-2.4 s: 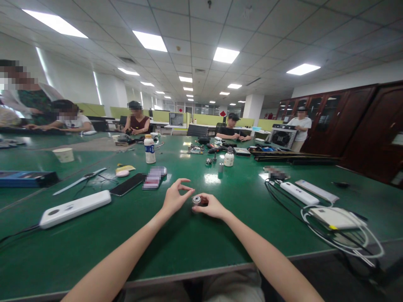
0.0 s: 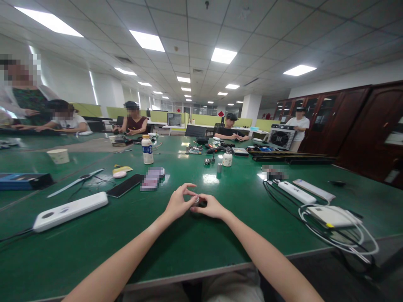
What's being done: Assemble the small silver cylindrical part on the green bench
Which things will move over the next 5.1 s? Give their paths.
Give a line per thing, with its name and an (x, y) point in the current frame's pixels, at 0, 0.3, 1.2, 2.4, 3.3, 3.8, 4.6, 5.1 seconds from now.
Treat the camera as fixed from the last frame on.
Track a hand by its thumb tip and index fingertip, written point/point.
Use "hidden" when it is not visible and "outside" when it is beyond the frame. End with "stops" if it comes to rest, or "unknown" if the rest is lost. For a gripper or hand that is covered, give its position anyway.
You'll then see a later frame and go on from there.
left hand: (196, 198)/(196, 188) (197, 197)/(195, 187) (189, 199)/(188, 192) (197, 197)/(196, 189) (196, 197)/(196, 189) (187, 197)/(186, 191) (199, 196)/(196, 190) (197, 196)/(195, 190)
right hand: (191, 211)/(192, 203) (191, 211)/(191, 200) (191, 210)/(191, 200) (191, 213)/(191, 200) (191, 210)/(191, 200) (191, 210)/(191, 200) (215, 177)/(208, 177) (201, 208)/(193, 194)

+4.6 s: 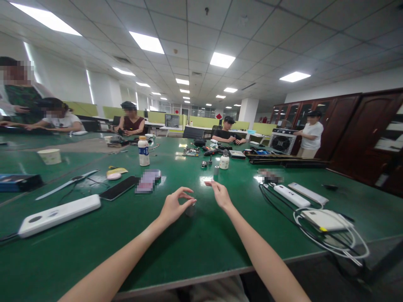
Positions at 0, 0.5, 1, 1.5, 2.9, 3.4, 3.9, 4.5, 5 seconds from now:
left hand: (195, 200)/(192, 193) (194, 199)/(191, 193) (193, 200)/(192, 193) (194, 200)/(191, 193) (193, 200)/(192, 191) (193, 200)/(194, 190) (188, 191)/(184, 186) (191, 196)/(188, 190) (194, 199)/(192, 193)
right hand: (211, 180)/(205, 180) (197, 212)/(190, 197) (187, 217)/(187, 203) (199, 203)/(199, 181) (186, 213)/(185, 203) stops

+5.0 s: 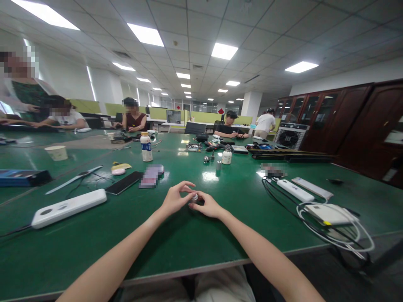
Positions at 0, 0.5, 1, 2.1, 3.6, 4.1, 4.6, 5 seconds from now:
left hand: (196, 194)/(194, 187) (195, 195)/(197, 186) (191, 187)/(187, 178) (195, 189)/(193, 183) stops

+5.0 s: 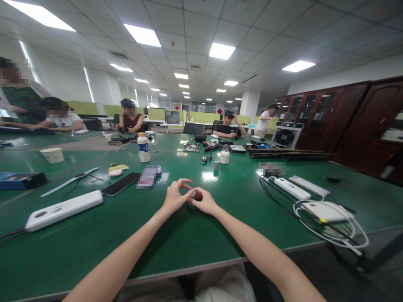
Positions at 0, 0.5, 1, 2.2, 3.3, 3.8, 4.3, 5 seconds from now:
left hand: (193, 191)/(191, 183) (194, 191)/(191, 183) (193, 190)/(191, 182) (190, 190)/(188, 183) (192, 190)/(190, 183) (191, 186)/(188, 179) (184, 195)/(183, 189) (193, 190)/(192, 183)

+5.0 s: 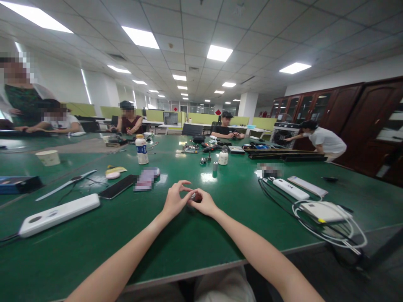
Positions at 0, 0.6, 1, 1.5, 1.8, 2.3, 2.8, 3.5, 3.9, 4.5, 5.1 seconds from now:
left hand: (192, 192)/(190, 184) (192, 192)/(190, 184) (192, 192)/(190, 184) (192, 191)/(190, 183) (184, 193)/(183, 185) (186, 189)/(183, 183) (192, 192)/(190, 184) (192, 192)/(191, 184) (192, 192)/(190, 184) (182, 198)/(181, 192) (191, 192)/(189, 185)

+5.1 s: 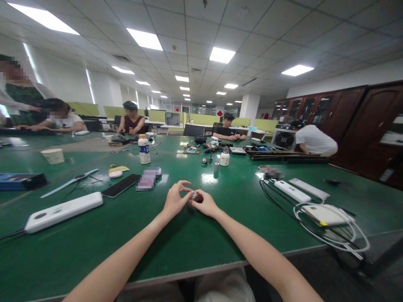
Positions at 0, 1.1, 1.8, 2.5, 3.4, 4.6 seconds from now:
left hand: (192, 192)/(191, 185) (193, 192)/(192, 185) (183, 199)/(183, 193) (193, 192)/(191, 184) (188, 185)/(184, 179) (194, 192)/(193, 185)

